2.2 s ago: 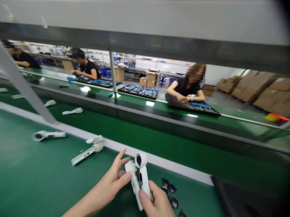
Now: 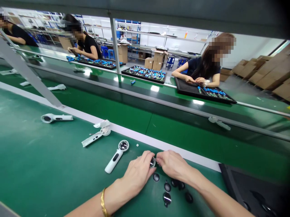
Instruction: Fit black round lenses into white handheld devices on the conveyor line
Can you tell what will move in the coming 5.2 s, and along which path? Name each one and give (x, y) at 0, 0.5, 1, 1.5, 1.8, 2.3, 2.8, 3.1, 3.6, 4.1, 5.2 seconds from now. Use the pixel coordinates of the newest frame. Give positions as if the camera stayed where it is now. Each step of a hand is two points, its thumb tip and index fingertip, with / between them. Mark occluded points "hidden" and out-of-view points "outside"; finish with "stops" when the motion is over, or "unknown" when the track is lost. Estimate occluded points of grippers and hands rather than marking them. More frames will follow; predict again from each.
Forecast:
white handheld device: (147, 165) (151, 167) (140, 166) (149, 121) (129, 114) stops
white handheld device: (117, 156) (117, 156) (117, 156) (117, 156) (117, 156) (129, 172) (134, 170) (136, 172) (137, 174) (138, 170) (140, 167)
small metal pry tool: hidden hidden (162, 180) (160, 173) (155, 168) (145, 159) hidden hidden hidden hidden hidden
left hand: (152, 169)/(155, 156) (155, 166)/(155, 159) (148, 167)/(155, 164) (147, 123)/(153, 119) (134, 142)/(137, 130) (137, 169)/(143, 156) (141, 170)/(145, 157) (141, 170)/(145, 158) (140, 170)/(146, 158) (142, 169)/(144, 156) (144, 167)/(145, 157)
right hand: (160, 159)/(162, 167) (159, 161)/(161, 169) (167, 175)/(173, 186) (164, 172)/(161, 179) (158, 167)/(159, 178) (149, 158)/(150, 166) (149, 160)/(150, 168) (149, 162)/(151, 169) (149, 162)/(152, 169) (151, 162)/(149, 164) (148, 161)/(153, 167)

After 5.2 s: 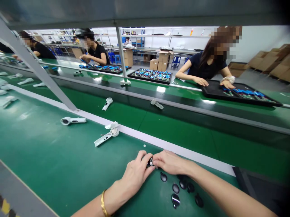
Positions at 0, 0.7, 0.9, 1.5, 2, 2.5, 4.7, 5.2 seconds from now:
white handheld device: (147, 165) (146, 165) (146, 165) (146, 165) (141, 154) (114, 112) (87, 101) (87, 101)
small metal pry tool: hidden hidden hidden (152, 157) (163, 163) (140, 109) hidden hidden
left hand: (151, 167)/(152, 157) (151, 166)/(151, 156) (151, 166)/(151, 157) (151, 167)/(151, 156) (143, 163)/(154, 159) (119, 109)/(122, 105) unknown
right hand: (155, 161)/(160, 167) (154, 159)/(157, 164) (155, 160)/(157, 164) (155, 157)/(157, 164) (166, 160)/(170, 169) (139, 113)/(141, 113) unknown

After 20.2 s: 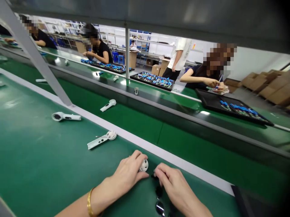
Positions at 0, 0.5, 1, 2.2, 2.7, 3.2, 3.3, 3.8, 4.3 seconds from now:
white handheld device: (140, 168) (136, 172) (138, 179) hidden hidden (142, 164) (143, 164) (142, 166) (145, 166)
small metal pry tool: (155, 174) (153, 166) hidden hidden hidden hidden (152, 159) hidden hidden
left hand: (146, 173)/(148, 159) (148, 168)/(147, 160) (150, 180)/(152, 161) unknown
right hand: (158, 168)/(160, 181) (156, 164)/(155, 174) (155, 165)/(153, 170) (151, 161)/(149, 166) (151, 158)/(149, 159) (151, 162)/(150, 166) (156, 159)/(155, 166) (156, 163)/(154, 167) (154, 164)/(154, 170)

